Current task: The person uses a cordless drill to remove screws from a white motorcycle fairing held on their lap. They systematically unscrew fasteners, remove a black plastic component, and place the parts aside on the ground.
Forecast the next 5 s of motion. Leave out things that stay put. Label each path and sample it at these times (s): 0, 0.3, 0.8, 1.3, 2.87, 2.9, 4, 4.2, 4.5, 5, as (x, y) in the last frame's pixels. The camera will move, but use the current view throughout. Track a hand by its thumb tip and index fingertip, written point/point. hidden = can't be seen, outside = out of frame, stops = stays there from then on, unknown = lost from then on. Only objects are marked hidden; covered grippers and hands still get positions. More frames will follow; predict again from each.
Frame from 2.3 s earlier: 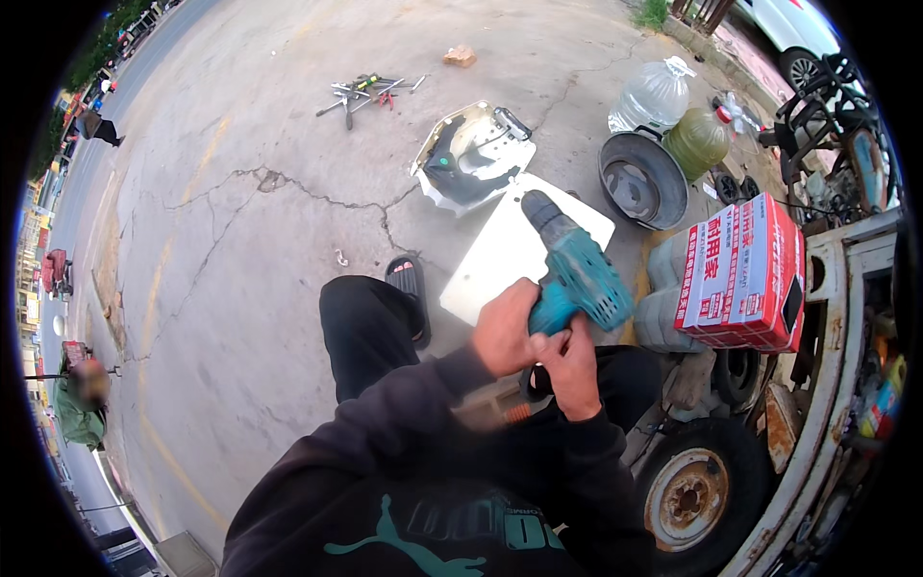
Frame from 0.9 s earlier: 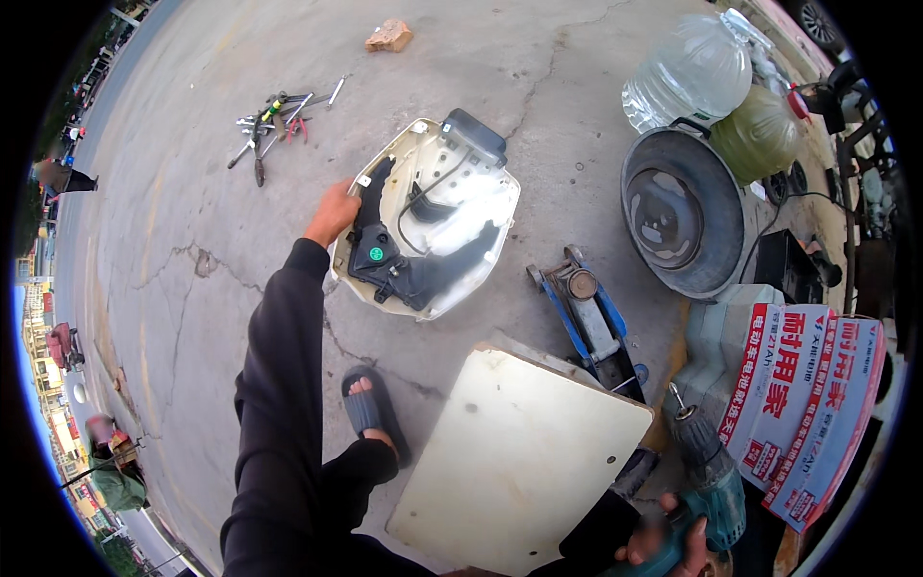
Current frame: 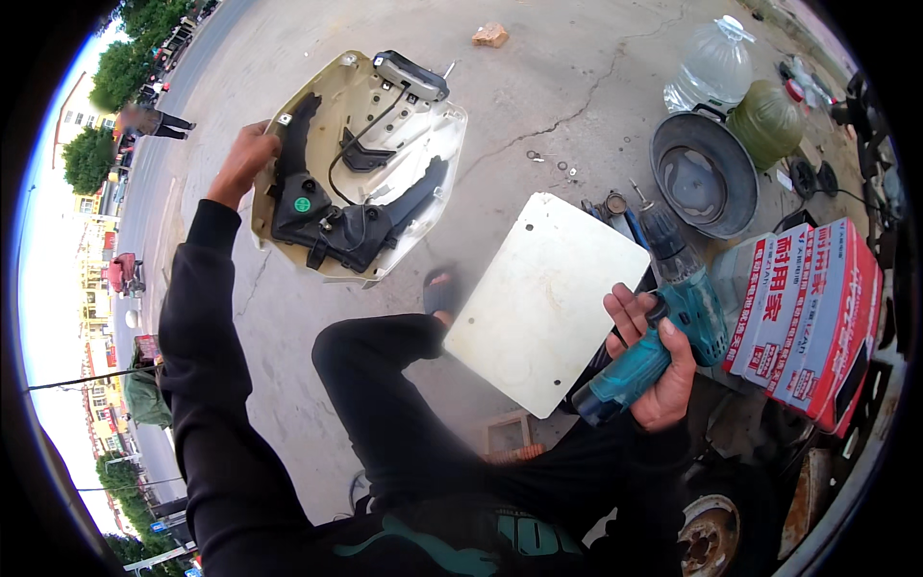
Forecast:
teal cordless drill: (684, 306) (667, 324) (707, 404) (704, 391) (534, 345) stops
white motorcycle fairing with black inserts: (358, 166) (404, 240) (489, 461) (468, 417) (470, 322) (472, 324) (480, 334) (470, 334) (499, 337) (485, 330)
left hand: (276, 147)/(288, 143) (278, 221)/(290, 209) (408, 333)/(417, 311) (432, 351)/(441, 326) (458, 323)/(462, 284) (458, 323)/(461, 284) (441, 285)/(463, 282) (446, 269)/(443, 237) (459, 236)/(461, 224) (459, 253)/(471, 251)
right hand: (664, 326)/(639, 298) (652, 344)/(621, 309) (702, 420)/(682, 390) (708, 402)/(681, 377) (508, 356)/(524, 341) (510, 355)/(522, 342) (513, 343)/(512, 356) (508, 347)/(506, 358) (500, 353)/(496, 362) (511, 347)/(503, 358)

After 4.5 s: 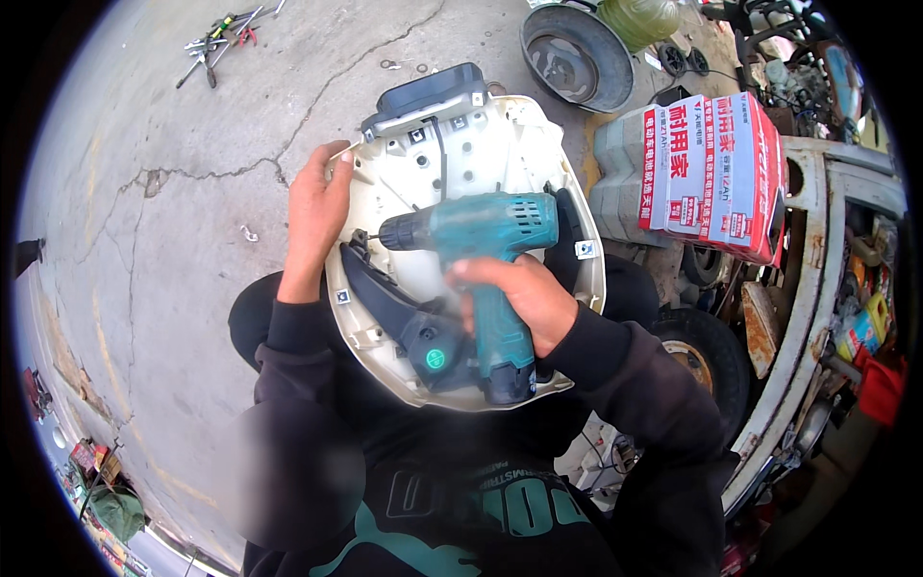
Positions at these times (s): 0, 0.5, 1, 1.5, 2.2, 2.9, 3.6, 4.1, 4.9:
teal cordless drill: (483, 242) (489, 237) (486, 233) (486, 231) (484, 223) (479, 214) (480, 212) (481, 212) (471, 211)
left hand: (348, 152)/(344, 141) (354, 172)/(360, 169) (350, 190)/(363, 182) (349, 194)/(362, 184) (360, 204)/(367, 178) (352, 203)/(365, 177) (348, 205)/(359, 180) (350, 205)/(359, 183) (357, 251)/(366, 224)
right hand: (456, 263)/(447, 277) (465, 252)/(453, 271) (468, 250)/(457, 268) (463, 251)/(455, 271) (458, 228)/(453, 256) (451, 228)/(457, 253) (451, 236)/(458, 252) stops

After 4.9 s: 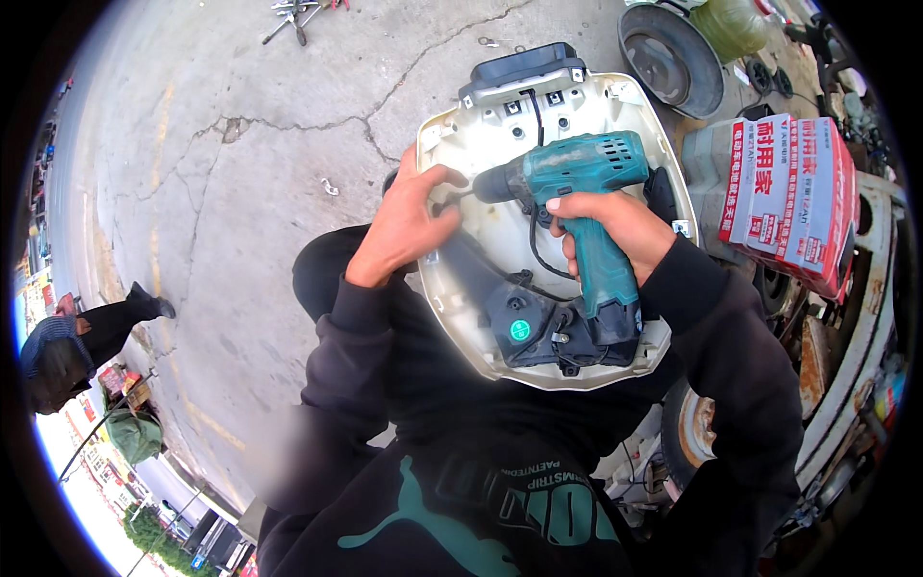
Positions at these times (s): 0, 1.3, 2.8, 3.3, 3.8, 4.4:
teal cordless drill: (574, 183) (579, 179) (622, 346) (627, 426) (611, 408) (577, 314)
white motorcycle fairing with black inserts: (551, 221) (556, 226) (534, 199) (509, 195) (535, 224) (555, 241)
left hand: (447, 210)/(460, 185) (458, 202)/(459, 187) (469, 179)/(474, 167) (449, 168)/(467, 154) (462, 151)/(485, 146) (456, 130)/(471, 124)
right hand: (551, 205)/(551, 219) (555, 202)/(561, 219) (580, 409)/(590, 375) (595, 462)/(596, 423) (576, 467)/(583, 434) (555, 380)/(575, 325)

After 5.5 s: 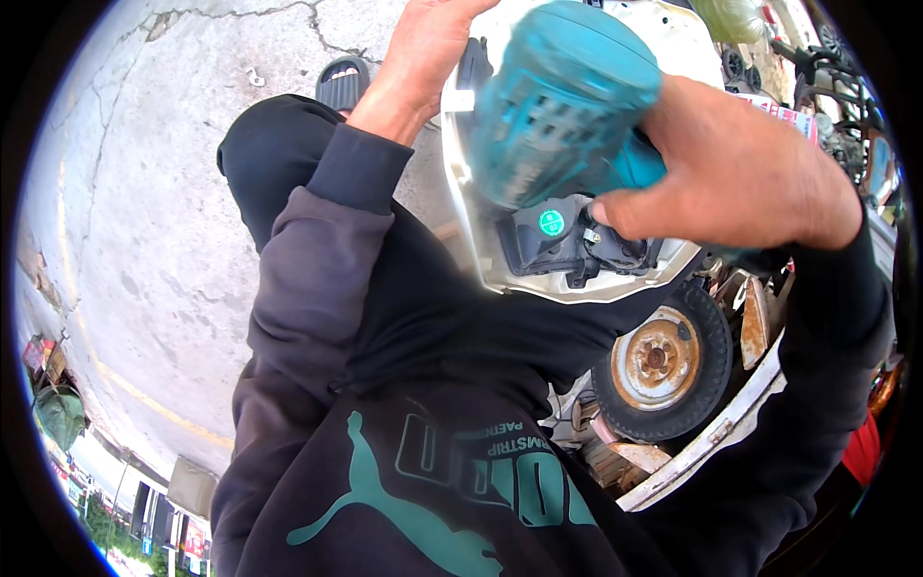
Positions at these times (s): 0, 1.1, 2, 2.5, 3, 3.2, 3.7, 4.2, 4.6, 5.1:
teal cordless drill: (555, 115) (514, 110) (516, 110) (511, 109) (517, 110) (520, 108) (706, 152) (749, 293) (730, 292) (671, 368)
white motorcycle fairing with black inserts: (577, 137) (579, 151) (579, 149) (579, 148) (577, 144) (577, 144) (565, 129) (549, 118) (587, 141) (587, 141)
left hand: outside outside outside outside outside outside (486, 3)/(494, 5) (458, 3)/outside (559, 169)/(575, 165) (558, 301)/(579, 313)
right hand: (633, 203)/(605, 137) (630, 174)/(649, 181) (626, 180)/(649, 184) (586, 190)/(555, 131) (589, 189)/(557, 132) (590, 185)/(560, 126) (727, 237)/(704, 155) (719, 330)/(724, 282) (703, 331)/(701, 282) (633, 409)/(640, 378)

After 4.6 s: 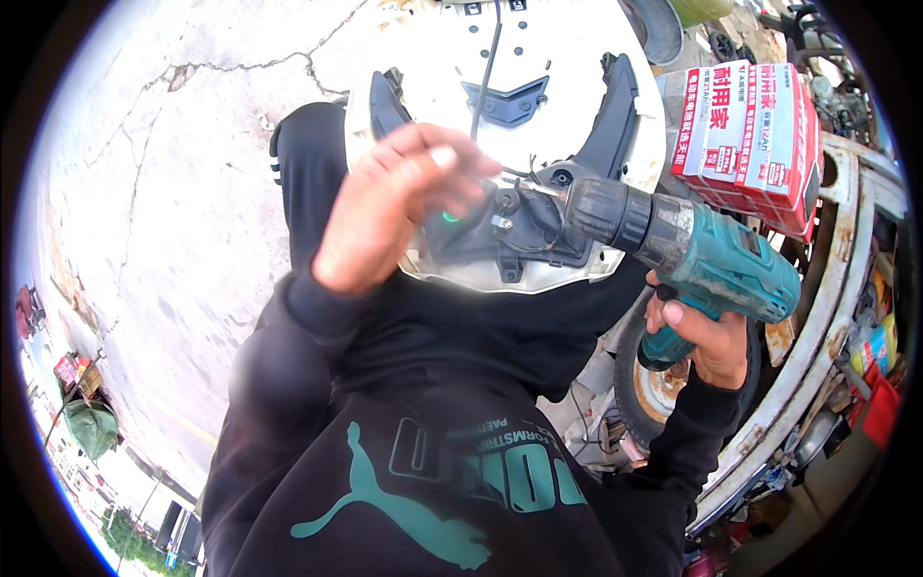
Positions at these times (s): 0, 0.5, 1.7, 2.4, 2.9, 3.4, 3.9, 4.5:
teal cordless drill: (699, 260) (652, 363) (614, 283) (608, 303) (609, 302) (606, 308) (565, 271) (580, 277)
white motorcycle fairing with black inserts: (505, 133) (505, 133) (526, 141) (531, 136) (533, 133) stops
left hand: (441, 155)/(467, 149) (474, 282)/(506, 295) (477, 306)/(482, 284) (482, 307)/(485, 286) (484, 309)/(489, 288) (486, 308)/(490, 289) (489, 302)/(490, 286) (490, 300)/(487, 285)
right hand: (668, 308)/(666, 256) (609, 411)/(616, 376) (604, 345)/(605, 307) (605, 363)/(600, 319) (600, 364)/(602, 334) (599, 374)/(599, 330) (568, 323)/(557, 276) (574, 338)/(569, 289)

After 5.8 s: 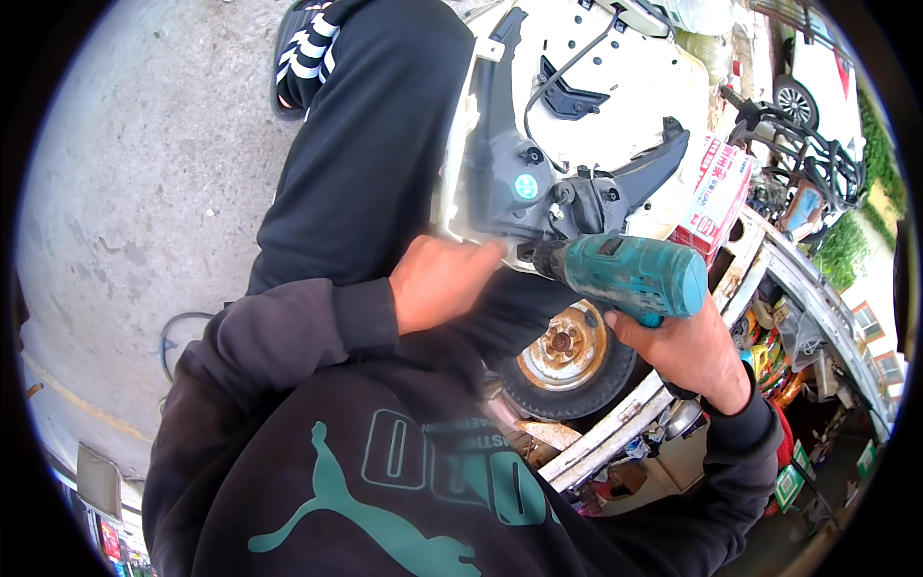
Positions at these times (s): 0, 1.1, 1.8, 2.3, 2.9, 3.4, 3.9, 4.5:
teal cordless drill: (625, 274) (627, 270) (627, 271) (668, 302) (668, 398) (682, 352) (674, 337) (676, 316)
left hand: (486, 268)/(492, 252) (487, 269)/(493, 252) (486, 267)/(490, 252) (495, 286)/(507, 251) (493, 316)/(487, 315) (476, 286)/(488, 299) (518, 314)/(551, 307) (584, 336)/(591, 291)
right hand: (622, 316)/(618, 275) (628, 312)/(620, 271) (627, 313)/(623, 272) (647, 356)/(653, 311) (634, 428)/(649, 389) (650, 363)/(662, 338) (661, 351)/(644, 323) (645, 325)/(641, 313)

